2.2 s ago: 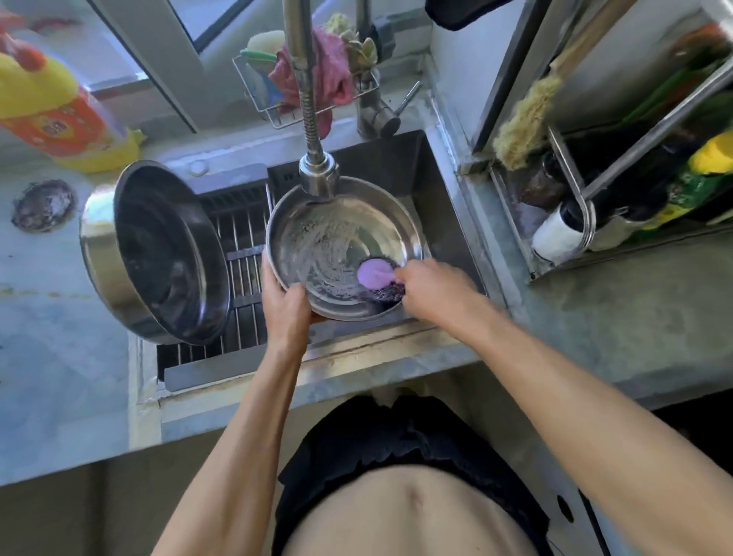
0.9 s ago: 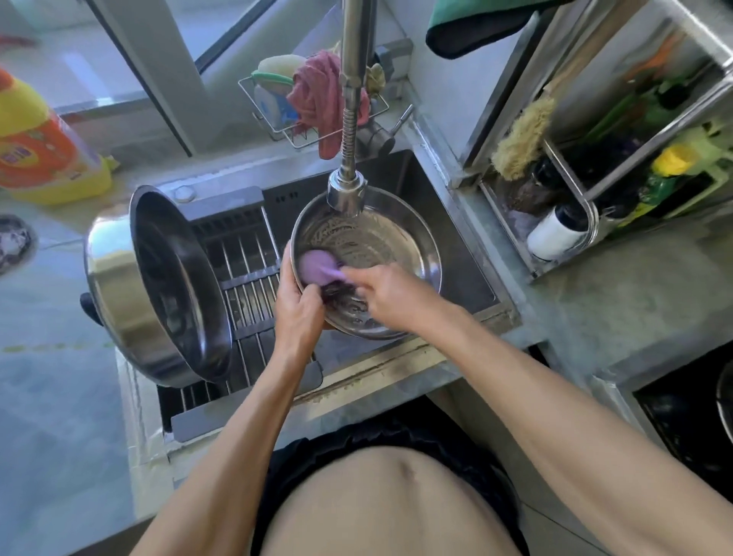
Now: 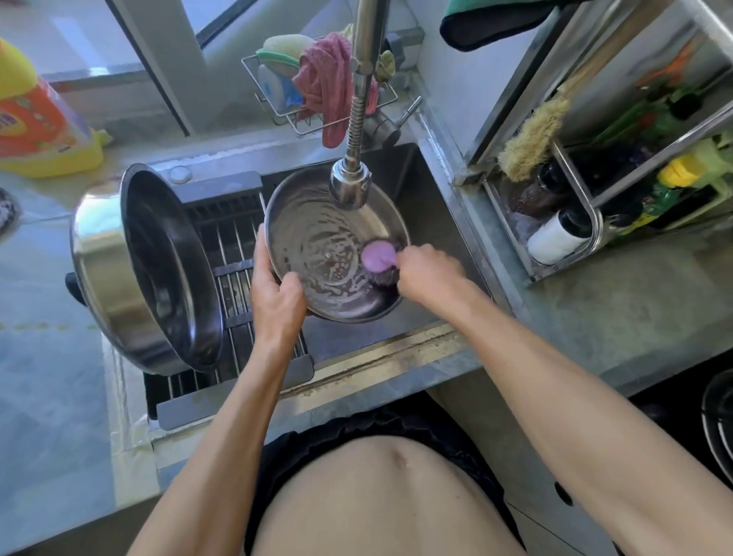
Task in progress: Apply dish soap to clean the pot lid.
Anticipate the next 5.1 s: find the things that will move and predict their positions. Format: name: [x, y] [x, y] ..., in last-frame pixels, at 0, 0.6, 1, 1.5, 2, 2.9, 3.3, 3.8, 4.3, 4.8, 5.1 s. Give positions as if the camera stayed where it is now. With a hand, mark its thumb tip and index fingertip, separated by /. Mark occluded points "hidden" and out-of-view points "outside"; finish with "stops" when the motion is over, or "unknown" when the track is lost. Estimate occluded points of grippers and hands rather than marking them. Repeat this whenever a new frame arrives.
stainless steel pot lid: [337, 243] [344, 255] [335, 245] [329, 234] [353, 244] [345, 233] [340, 228] [329, 238] [339, 238] [332, 236] [336, 242]
purple-handled steel wool scrubber: [383, 259] [385, 255] [384, 264] [364, 261] [383, 223] [374, 207] [376, 241] [318, 276] [361, 210] [311, 270] [305, 264]
left hand: [296, 279]/[273, 219] [306, 283]/[283, 227] [285, 260]/[269, 213] [273, 253]/[253, 207] [305, 265]/[283, 220] [295, 254]/[272, 206] [295, 248]/[265, 201] [283, 251]/[259, 206] [283, 250]/[260, 211] [270, 244]/[253, 212] [273, 248]/[257, 212]
right hand: [410, 273]/[404, 268] [415, 270]/[407, 260] [415, 269]/[404, 264] [407, 276]/[396, 271] [414, 255]/[402, 239] [406, 239]/[392, 225] [406, 265]/[400, 258] [356, 277]/[344, 284] [390, 244]/[383, 232] [364, 283]/[349, 284] [355, 280]/[337, 278]

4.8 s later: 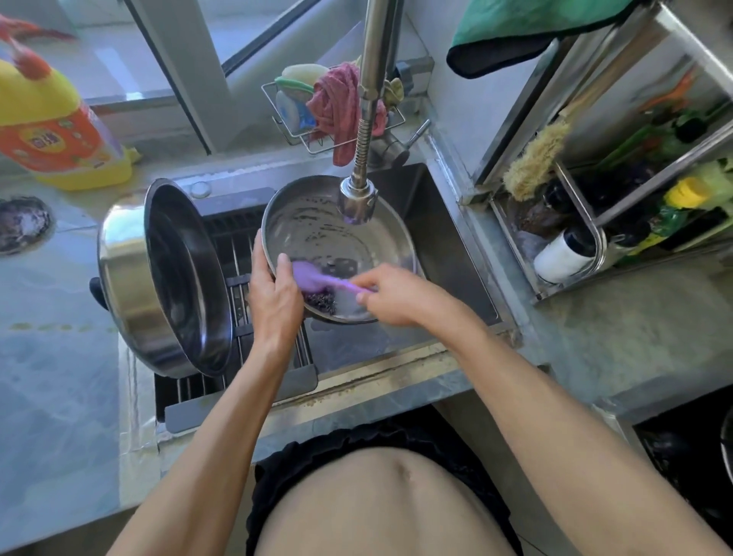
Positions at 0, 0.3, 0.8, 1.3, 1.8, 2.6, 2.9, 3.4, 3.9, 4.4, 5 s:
stainless steel pot lid: [339, 249] [342, 255] [335, 252] [324, 232] [346, 259] [428, 246] [424, 240] [412, 271] [399, 271] [411, 268] [415, 251]
purple-handled steel wool scrubber: [317, 281] [311, 275] [372, 273] [328, 291] [379, 285] [411, 293] [410, 291] [439, 265] [421, 223] [417, 220] [444, 214]
left hand: [280, 255]/[265, 224] [282, 258]/[269, 225] [288, 252]/[279, 217] [266, 244]/[247, 202] [299, 274]/[287, 232] [385, 258]/[376, 218] [381, 255]/[376, 210] [372, 266]/[377, 221] [352, 247]/[355, 219] [356, 262]/[362, 228] [369, 259]/[367, 218]
right hand: [368, 294]/[353, 295] [359, 292]/[342, 289] [401, 295]/[393, 286] [373, 300]/[365, 312] [404, 290]/[405, 281] [437, 312]/[426, 308] [441, 309]/[429, 305] [480, 276]/[467, 272] [457, 250]/[450, 238] [448, 221]/[438, 221] [476, 231]/[472, 240]

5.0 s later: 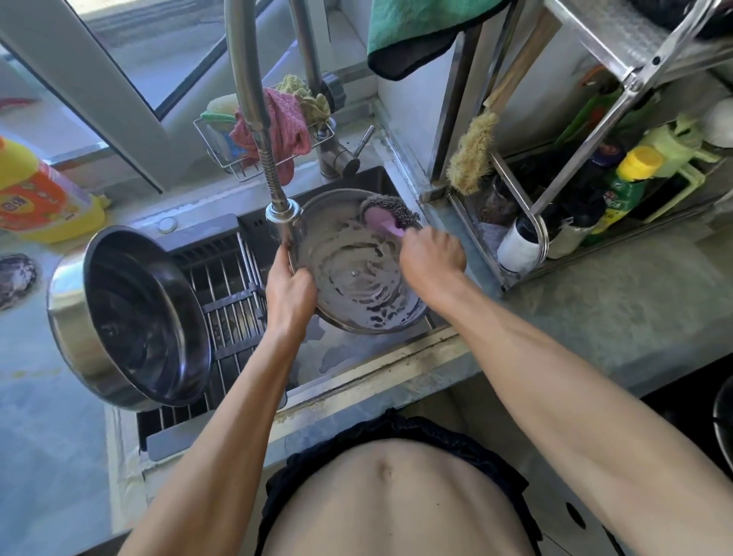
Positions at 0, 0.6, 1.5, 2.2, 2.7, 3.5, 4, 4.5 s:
stainless steel pot lid: [359, 261] [328, 264] [369, 290] [340, 271] [326, 261] [301, 280] [321, 286] [329, 283]
purple-handled steel wool scrubber: [387, 220] [373, 255] [320, 279] [320, 331] [301, 316] [319, 324] [340, 267] [286, 305]
left hand: [310, 277]/[308, 236] [280, 284]/[263, 240] [292, 282]/[311, 275] [256, 272]/[269, 270] [257, 260]/[257, 242] [239, 278]/[232, 266] [250, 289]/[265, 280] [250, 288]/[270, 287]
right hand: [419, 234]/[422, 241] [387, 262]/[397, 257] [356, 271]/[342, 273] [354, 302]/[334, 308] [332, 306]/[329, 317] [358, 320]/[343, 323] [371, 275]/[363, 273] [334, 310]/[315, 309]

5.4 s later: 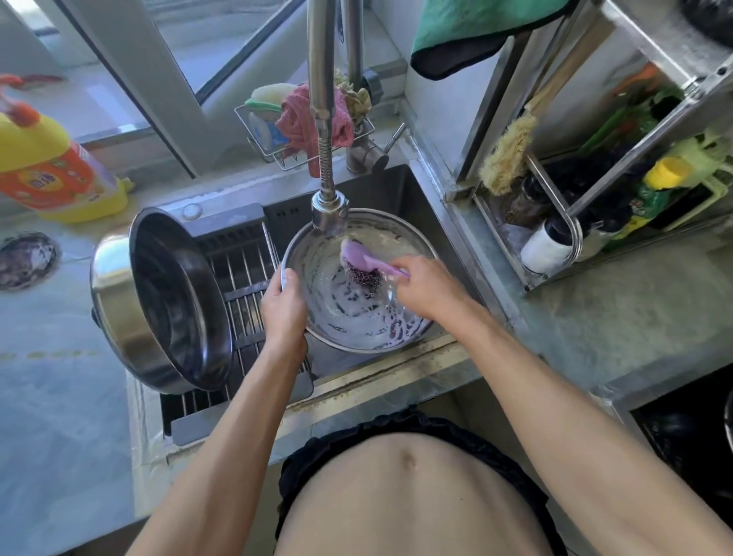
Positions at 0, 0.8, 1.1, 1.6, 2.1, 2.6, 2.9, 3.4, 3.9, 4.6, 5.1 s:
stainless steel pot lid: [360, 281] [361, 277] [351, 271] [345, 268] [345, 257] [352, 266] [361, 279] [339, 262] [352, 266] [341, 261] [354, 269]
purple-handled steel wool scrubber: [365, 261] [356, 269] [372, 259] [383, 276] [348, 288] [368, 278] [385, 249] [350, 311] [332, 305] [386, 246] [350, 313]
left hand: [290, 272]/[311, 263] [292, 267]/[303, 249] [284, 269]/[297, 252] [283, 262]/[287, 244] [279, 254]/[281, 231] [288, 255]/[288, 234] [296, 253]/[305, 231] [278, 260]/[273, 239] [287, 270]/[288, 256] [276, 260]/[287, 242] [287, 261]/[302, 244]
right hand: [400, 280]/[389, 279] [340, 286]/[354, 267] [398, 287]/[389, 262] [400, 281]/[398, 288] [387, 295]/[372, 291] [406, 290]/[383, 283] [415, 252]/[391, 241] [391, 309]/[366, 306] [366, 303]/[347, 304] [421, 252]/[412, 242] [393, 295]/[367, 305]

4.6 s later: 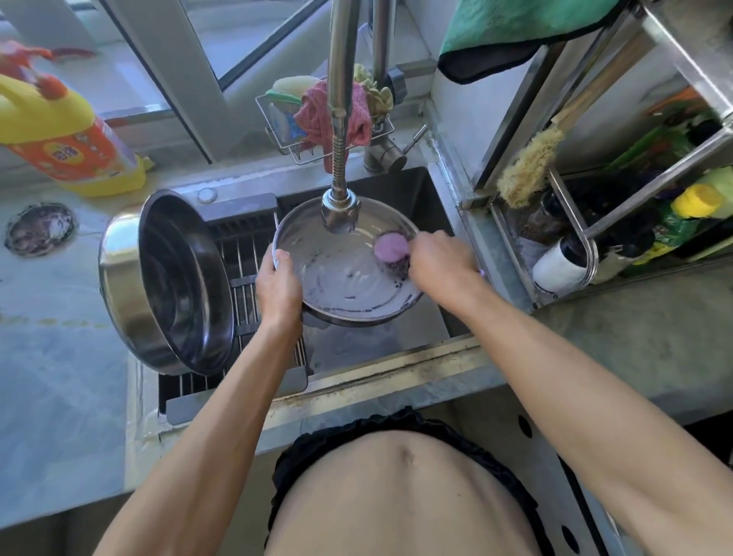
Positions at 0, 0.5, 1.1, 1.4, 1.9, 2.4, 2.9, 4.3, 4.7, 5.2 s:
stainless steel pot lid: [347, 260] [359, 270] [352, 272] [355, 268] [378, 279] [370, 268] [360, 244] [367, 272] [343, 253] [338, 247]
purple-handled steel wool scrubber: [394, 250] [351, 314] [395, 271] [381, 297] [380, 253] [342, 291] [391, 281] [417, 214] [395, 277] [384, 285]
left hand: [282, 254]/[295, 237] [293, 256]/[309, 240] [282, 253]/[296, 238] [287, 253]/[299, 238] [313, 255]/[324, 249] [303, 252]/[309, 236] [300, 245]/[293, 215] [310, 271]/[309, 240] [285, 264]/[277, 233] [287, 270]/[265, 258]
right hand: [429, 259]/[421, 248] [396, 300]/[369, 308] [422, 274]/[415, 267] [411, 290]/[403, 288] [411, 271]/[390, 262] [386, 296]/[371, 303] [420, 288]/[413, 280] [436, 239]/[427, 220] [425, 299]/[403, 272] [420, 308]/[392, 279]

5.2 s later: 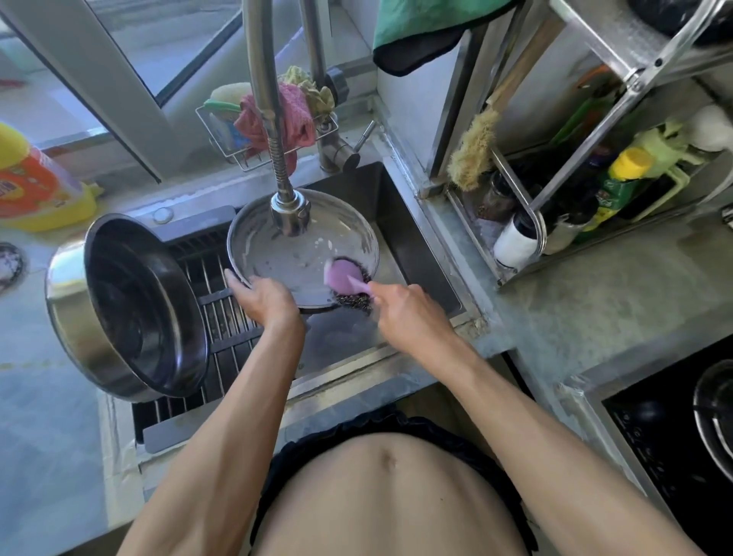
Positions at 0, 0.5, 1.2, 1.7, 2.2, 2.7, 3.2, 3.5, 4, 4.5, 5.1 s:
stainless steel pot lid: [302, 250] [310, 245] [301, 232] [312, 250] [351, 257] [338, 264] [331, 275] [335, 286] [338, 288] [339, 285] [333, 281]
purple-handled steel wool scrubber: [349, 281] [370, 268] [376, 255] [403, 238] [417, 226] [419, 247] [371, 227] [336, 232] [358, 214] [367, 213] [372, 218]
left hand: [252, 279]/[229, 270] [302, 287]/[276, 275] [318, 286]/[320, 274] [297, 293]/[292, 285] [316, 302]/[309, 264] [293, 304]/[302, 288] [284, 273]/[292, 268] [284, 257]/[297, 268] [280, 259]/[293, 272] [279, 260]/[292, 269] [270, 267]/[286, 273]
right hand: [387, 299]/[356, 274] [403, 291]/[372, 259] [391, 272]/[383, 257] [406, 258]/[408, 275] [376, 227]/[380, 234] [379, 272]/[386, 269] [388, 266]/[386, 275] [367, 247]/[361, 247] [389, 234]/[369, 217] [397, 228]/[379, 216] [400, 238]/[375, 221]

